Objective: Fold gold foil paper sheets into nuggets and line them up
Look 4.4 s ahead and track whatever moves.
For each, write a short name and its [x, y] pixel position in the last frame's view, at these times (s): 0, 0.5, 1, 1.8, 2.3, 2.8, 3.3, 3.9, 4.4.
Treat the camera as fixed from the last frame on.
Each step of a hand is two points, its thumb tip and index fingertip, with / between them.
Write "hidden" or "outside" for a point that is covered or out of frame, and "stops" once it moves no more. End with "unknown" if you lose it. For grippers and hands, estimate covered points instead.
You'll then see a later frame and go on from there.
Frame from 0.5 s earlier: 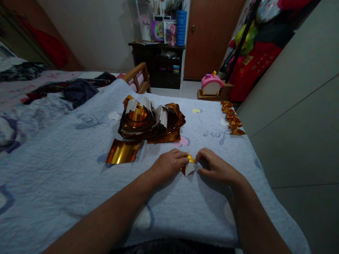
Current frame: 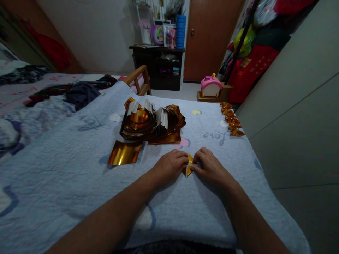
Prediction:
folded gold foil nugget: [189, 165] [189, 165] [190, 165] [185, 165] [186, 160] [188, 157] [188, 159] [184, 162] [184, 159]
left hand: [187, 166]/[190, 166] [190, 170]/[192, 164] [190, 171]/[190, 166] [184, 166]/[187, 158] [184, 161]/[185, 159] [192, 162]/[188, 156] [187, 161]/[185, 155] [183, 164]/[184, 164] [181, 166]/[182, 168]
right hand: [192, 165]/[194, 164] [193, 164]/[196, 164] [199, 164]/[193, 162] [195, 165]/[191, 164] [191, 164]/[192, 161] [189, 161]/[192, 160] [195, 160]/[189, 155] [189, 166]/[184, 169] [189, 162]/[186, 164]

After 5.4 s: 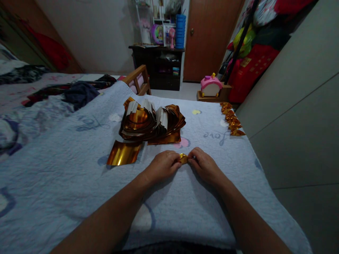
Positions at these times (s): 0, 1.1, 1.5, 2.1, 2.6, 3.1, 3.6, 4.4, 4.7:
left hand: [179, 164]/[179, 167] [178, 159]/[174, 163] [178, 159]/[176, 161] [181, 163]/[183, 157] [181, 164]/[183, 159] [178, 163]/[179, 165] [177, 165]/[176, 164] [175, 166]/[175, 165] [175, 165]/[176, 159]
right hand: [190, 159]/[189, 162] [189, 158]/[187, 157] [189, 158]/[187, 157] [189, 159]/[186, 158] [189, 158]/[186, 157] [187, 158]/[186, 160] [181, 162]/[184, 159] [197, 157]/[194, 146] [188, 159]/[188, 157]

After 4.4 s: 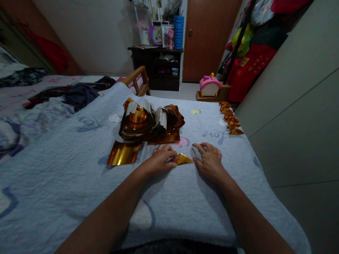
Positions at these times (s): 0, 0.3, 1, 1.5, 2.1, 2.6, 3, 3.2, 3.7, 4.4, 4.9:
folded gold foil nugget: [182, 159] [181, 160] [183, 153] [184, 154] [185, 158] [188, 160] [184, 154] [185, 151] [187, 148] [184, 150] [183, 150]
left hand: [175, 165]/[174, 165] [175, 164]/[175, 159] [186, 158]/[185, 157] [188, 158]/[188, 159] [190, 161]/[187, 164] [185, 154]/[181, 162] [179, 147]/[175, 156] [179, 145]/[177, 154] [181, 147]/[181, 145] [179, 149]/[180, 149] [182, 153]/[185, 147]
right hand: [196, 156]/[193, 146] [187, 158]/[188, 156] [186, 158]/[190, 162] [187, 155]/[190, 162] [185, 157]/[190, 162] [187, 155]/[191, 161] [198, 149]/[200, 156] [187, 158]/[192, 150] [188, 157]/[190, 151] [186, 158]/[188, 153] [188, 157]/[188, 155]

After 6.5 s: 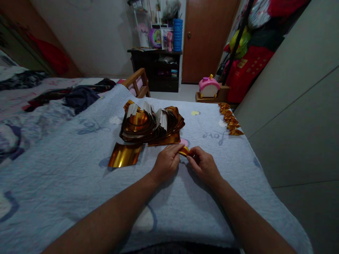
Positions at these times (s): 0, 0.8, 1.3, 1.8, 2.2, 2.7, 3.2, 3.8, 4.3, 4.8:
folded gold foil nugget: [185, 151] [188, 151] [187, 150] [186, 150] [186, 150] [187, 149] [187, 149] [209, 143] [226, 142] [239, 141]
right hand: [189, 158]/[188, 157] [193, 154]/[189, 151] [194, 153]/[187, 149] [192, 153]/[187, 150] [192, 153]/[186, 149] [192, 153]/[187, 148] [194, 153]/[190, 149] [216, 142]/[216, 142] unknown

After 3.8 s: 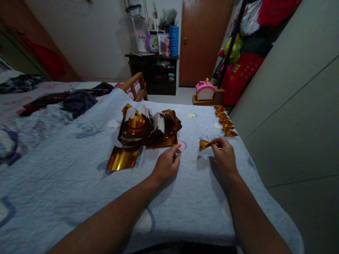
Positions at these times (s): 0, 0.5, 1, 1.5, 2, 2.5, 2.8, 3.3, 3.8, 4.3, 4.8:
folded gold foil nugget: [205, 145] [221, 143] [234, 142] [234, 140] [237, 140] stops
gold foil sheet with white back: [123, 159] [123, 159] [123, 159] [123, 159] [123, 159] [123, 159] [123, 159] [123, 159] [123, 159] [123, 159] [121, 151]
left hand: [178, 158]/[181, 146] [178, 158]/[182, 147] [177, 159]/[181, 148] [177, 159]/[182, 148] [177, 159]/[182, 149] [178, 159]/[182, 150] [177, 158]/[181, 149] [172, 153]/[177, 148] [170, 151]/[175, 146] [159, 146]/[160, 142] [136, 160]/[135, 160]

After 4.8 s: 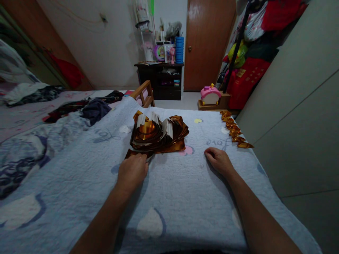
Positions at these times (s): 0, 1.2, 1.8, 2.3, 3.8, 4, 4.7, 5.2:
gold foil sheet with white back: [132, 155] [188, 166] [187, 163] [185, 162] [185, 163] stops
left hand: [146, 164]/[145, 164] [187, 170]/[186, 170] [181, 161]/[179, 163] [177, 160]/[177, 162] [179, 165]/[180, 160] [179, 166]/[180, 160] [182, 167]/[185, 164] [185, 169]/[187, 166]
right hand: [207, 154]/[204, 155] [196, 168]/[194, 168] [193, 161]/[191, 155] [192, 162]/[193, 162] [194, 164]/[192, 165] stops

